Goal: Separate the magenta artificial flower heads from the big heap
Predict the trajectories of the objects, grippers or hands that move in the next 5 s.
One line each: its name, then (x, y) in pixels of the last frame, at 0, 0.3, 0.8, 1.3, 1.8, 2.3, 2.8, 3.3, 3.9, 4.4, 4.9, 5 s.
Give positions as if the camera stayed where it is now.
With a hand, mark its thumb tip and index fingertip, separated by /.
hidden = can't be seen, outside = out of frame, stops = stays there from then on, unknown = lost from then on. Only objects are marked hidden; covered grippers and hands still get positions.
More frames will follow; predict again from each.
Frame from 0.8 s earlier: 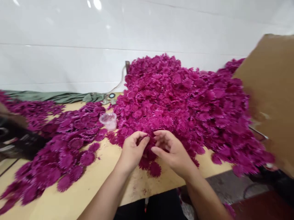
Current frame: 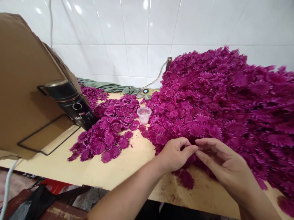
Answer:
stack of magenta flower heads: (191, 145) (195, 144) (190, 143) (147, 133) (120, 127) hidden hidden hidden hidden hidden hidden hidden
stack of magenta flower heads: hidden hidden hidden hidden hidden (167, 143) (176, 145) (159, 135) hidden hidden (146, 146) (148, 145)
magenta flower head: hidden (204, 147) (218, 142) hidden hidden hidden hidden hidden hidden hidden hidden hidden
magenta flower head: hidden hidden hidden hidden hidden hidden (215, 126) (168, 127) hidden hidden hidden hidden
left hand: (197, 147)/(190, 154) (202, 146)/(188, 155) (198, 145)/(183, 153) (147, 141)/(151, 136) (122, 123)/(123, 124) (177, 148)/(174, 141) (181, 142)/(179, 141) (167, 136)/(164, 130) unknown
right hand: (195, 152)/(194, 144) (205, 148)/(208, 147) (219, 143)/(220, 142) (235, 148)/(231, 142) (222, 165)/(216, 158) (174, 143)/(171, 141) (213, 129)/(213, 122) (171, 125)/(168, 124) (143, 121)/(144, 118) (145, 114)/(144, 114) (162, 104)/(161, 104) (164, 106)/(163, 106)

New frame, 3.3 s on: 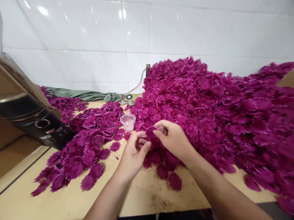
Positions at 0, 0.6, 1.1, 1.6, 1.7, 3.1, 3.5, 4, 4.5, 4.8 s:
stack of magenta flower heads: (143, 142) hidden hidden (132, 156) (133, 154) (177, 141) (173, 144) (169, 142) (161, 141) (163, 140)
right hand: (154, 130)/(151, 129) (128, 129)/(129, 126) (130, 121)/(129, 121) (144, 110)/(143, 110) (146, 112)/(145, 111) (186, 126)/(180, 129) (193, 116)/(192, 107) (173, 134)/(171, 139) (175, 125)/(172, 120) (158, 144)/(157, 137)

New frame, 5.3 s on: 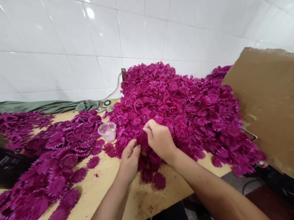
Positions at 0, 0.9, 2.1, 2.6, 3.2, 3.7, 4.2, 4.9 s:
left hand: (143, 146)/(142, 151) (142, 143)/(141, 152) (141, 146)/(140, 148) (138, 146)/(136, 154) (140, 148)/(139, 154) (140, 148)/(138, 153) (141, 147)/(137, 157) (141, 146)/(142, 144)
right hand: (150, 124)/(148, 126) (140, 136)/(142, 142) (155, 110)/(161, 119) (136, 144)/(135, 145) (158, 109)/(158, 101) (134, 155)/(132, 144) (146, 124)/(152, 133) (148, 121)/(157, 124)

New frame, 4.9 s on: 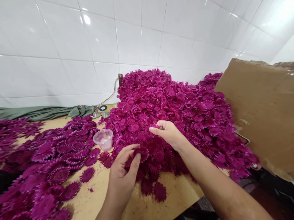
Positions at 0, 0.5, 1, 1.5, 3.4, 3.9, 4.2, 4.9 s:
stack of magenta flower heads: (141, 152) (143, 143) (142, 140) (141, 141) (146, 129) (150, 124) (151, 122) (151, 126)
left hand: (142, 155)/(142, 153) (145, 147)/(141, 145) (145, 143)/(138, 141) (146, 142)/(140, 142) (148, 128)/(144, 134) (153, 125)/(151, 130) (153, 121)/(147, 130) (157, 124)/(150, 130)
right hand: (148, 129)/(157, 132) (160, 122)/(166, 128) (154, 129)/(153, 125) (158, 121)/(165, 129) unknown

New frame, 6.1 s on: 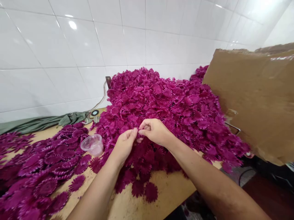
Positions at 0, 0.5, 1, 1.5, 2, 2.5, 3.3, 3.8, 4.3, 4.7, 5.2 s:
stack of magenta flower heads: (138, 132) (136, 129) (140, 130) (139, 132) (139, 125) (136, 128) (133, 130) (136, 138) (136, 129) (140, 135) (137, 131)
left hand: (141, 127)/(139, 137) (139, 127)/(134, 139) (146, 131)/(139, 137) (146, 132)/(143, 134) (141, 124)/(137, 133) (141, 127)/(134, 137) (137, 124)/(133, 137) (141, 137)/(135, 142) (139, 127)/(137, 138) (145, 136)/(142, 140) (142, 128)/(137, 139)
right hand: (138, 133)/(138, 133) (144, 119)/(144, 116) (144, 117)/(146, 119) (154, 115)/(152, 112) (144, 118)/(147, 124) (135, 130)/(135, 125) (137, 127)/(137, 125) (157, 106)/(154, 103) (134, 137)/(136, 133) (158, 108)/(155, 106) (138, 133)/(138, 127)

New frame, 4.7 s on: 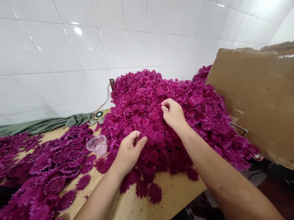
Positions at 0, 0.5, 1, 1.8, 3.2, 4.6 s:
stack of magenta flower heads: (144, 136) (140, 132) (141, 130) (143, 132) (150, 138) (148, 143)
left hand: (148, 137)/(145, 141) (145, 129)/(140, 139) (145, 132)/(139, 140) (146, 129)/(141, 139) (153, 140)/(147, 150) (153, 144)/(149, 148)
right hand: (161, 109)/(158, 107) (141, 134)/(142, 128) (148, 116)/(149, 117) (144, 131)/(146, 132) (163, 113)/(164, 115) (180, 124)/(176, 120)

